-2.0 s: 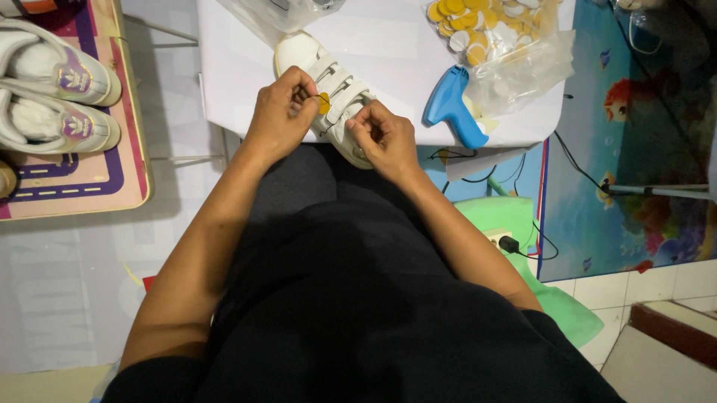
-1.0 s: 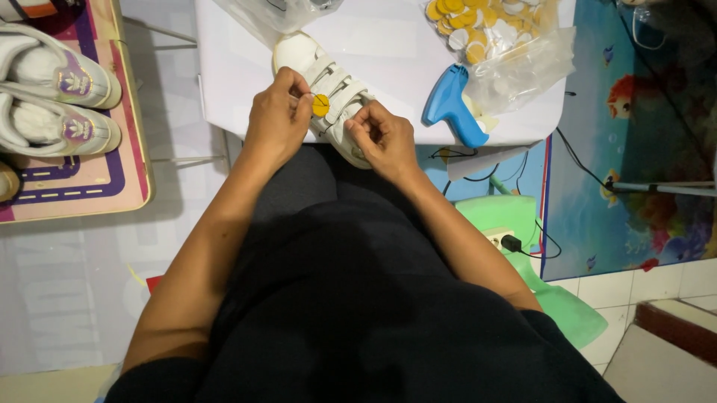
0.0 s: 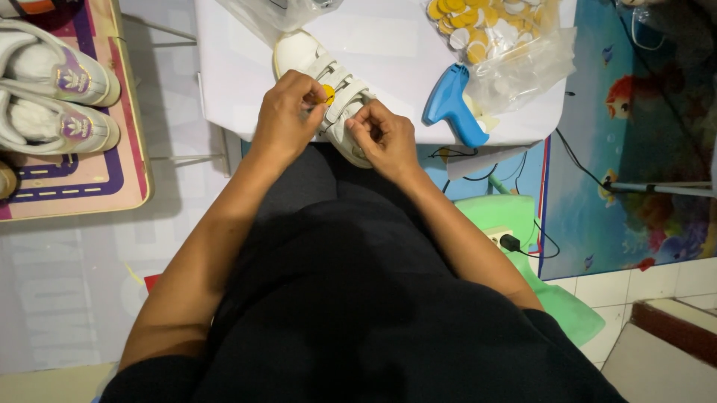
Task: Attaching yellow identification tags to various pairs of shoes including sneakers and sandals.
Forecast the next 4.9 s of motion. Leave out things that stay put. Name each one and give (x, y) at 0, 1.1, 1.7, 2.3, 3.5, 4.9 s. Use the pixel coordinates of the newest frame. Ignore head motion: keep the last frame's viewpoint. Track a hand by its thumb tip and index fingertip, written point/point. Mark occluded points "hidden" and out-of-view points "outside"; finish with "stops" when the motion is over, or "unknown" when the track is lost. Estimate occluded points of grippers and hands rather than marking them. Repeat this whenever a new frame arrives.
white velcro-strap sneaker: (329, 94) (328, 94) (328, 94) (328, 92) (411, 54) outside
round yellow tag with black string: (327, 94) (326, 93) (324, 100) (322, 99) (407, 36) outside
left hand: (320, 109)/(321, 103) (318, 120)/(331, 100) (321, 129)/(330, 89) (314, 131)/(313, 88) (303, 98)/(301, 79) (423, 5)/outside
right hand: (350, 123)/(356, 129) (349, 120)/(356, 126) (349, 119)/(356, 125) (350, 119)/(357, 125) (430, 139)/(451, 117) outside

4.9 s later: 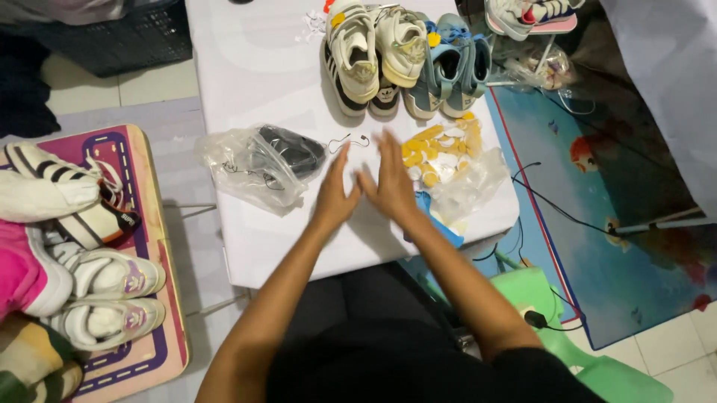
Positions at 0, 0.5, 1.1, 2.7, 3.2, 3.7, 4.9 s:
left hand: (358, 184)/(348, 143) (329, 270)/(335, 255) (325, 264)/(326, 262) unknown
right hand: (359, 171)/(374, 134) (341, 262)/(339, 252) (337, 259)/(336, 258) (337, 261)/(337, 261) (335, 263)/(334, 263) (337, 264)/(336, 264) (341, 257)/(345, 241)

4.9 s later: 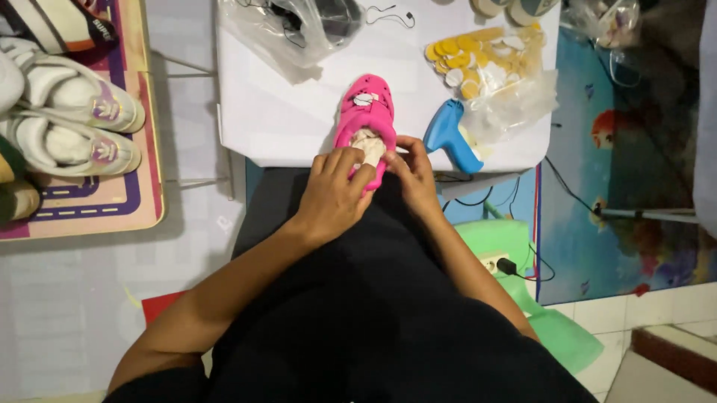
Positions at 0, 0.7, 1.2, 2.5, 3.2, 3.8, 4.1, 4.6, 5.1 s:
pink sandal: (365, 125) (369, 124) (367, 124) (335, 125) (346, 122) (363, 122) stops
round yellow-and-white tag with black string: (363, 100) (367, 93) (365, 93) (341, 152) (315, 171) (348, 150) (351, 155) (363, 158) (363, 163)
left hand: (371, 181)/(366, 176) (373, 186)/(367, 171) (372, 188)/(371, 160) (361, 138)/(370, 127) (338, 155)/(344, 144) (352, 170)/(363, 164) (353, 176)/(369, 175) (346, 168)/(354, 161) (344, 167)/(351, 159)
right hand: (389, 152)/(393, 138) (376, 154)/(392, 132) (377, 156)/(391, 136) (357, 137)/(364, 103) (349, 142)/(350, 123) (352, 162)/(351, 138) (361, 166)/(356, 155) (370, 157)/(367, 156) (370, 159)/(372, 152)

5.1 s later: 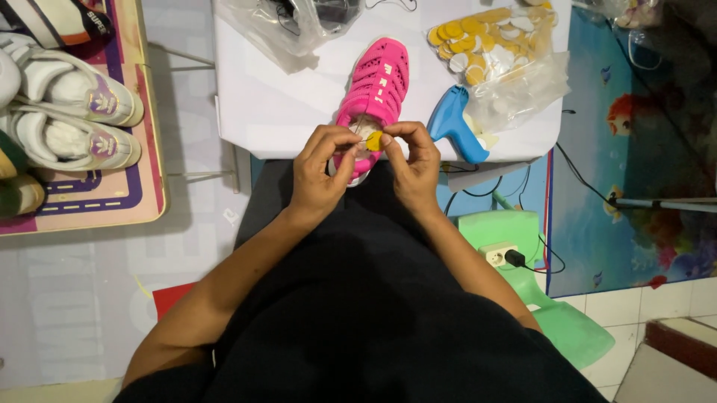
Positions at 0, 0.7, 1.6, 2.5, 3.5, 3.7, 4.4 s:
round yellow-and-white tag with black string: (374, 141) hidden (396, 138) hidden (376, 127) stops
left hand: (355, 146)/(361, 137) (363, 164)/(373, 165) (373, 181)/(384, 174) (364, 175)/(375, 164) (346, 157)/(354, 146) (345, 161)/(355, 149) (359, 166)/(367, 164)
right hand: (383, 137)/(385, 129) (372, 153)/(378, 139) (397, 140)/(399, 131) (359, 165)/(369, 134) (351, 165)/(377, 127) stops

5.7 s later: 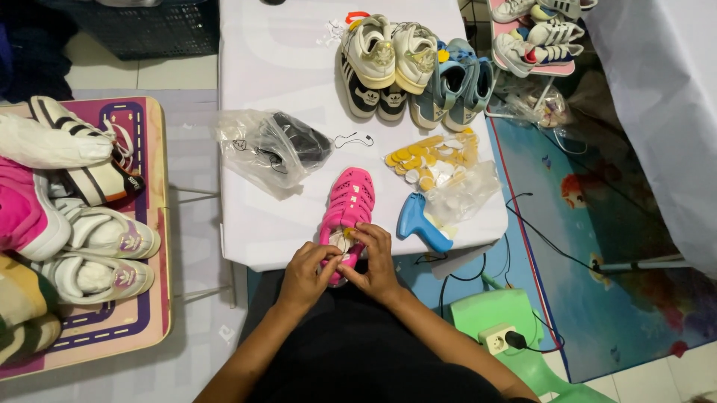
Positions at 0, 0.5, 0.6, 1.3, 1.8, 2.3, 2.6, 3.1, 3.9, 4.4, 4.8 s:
left hand: (339, 259)/(340, 254) (340, 259)/(341, 255) (339, 260)/(341, 255) (336, 257)/(338, 254) (345, 269)/(347, 267) (351, 282)/(353, 276) (345, 272)/(345, 268) (323, 248)/(324, 243) (323, 240)/(324, 236) (336, 264)/(339, 257) (329, 267)/(341, 252)
right hand: (335, 265)/(350, 231) (335, 265)/(349, 231) (335, 265)/(349, 231) (334, 265)/(350, 231) (334, 267)/(350, 234) (336, 272)/(352, 236) (336, 267)/(349, 233) (335, 262)/(352, 228) (334, 262)/(353, 228) (339, 262)/(336, 255) (350, 260)/(344, 255)

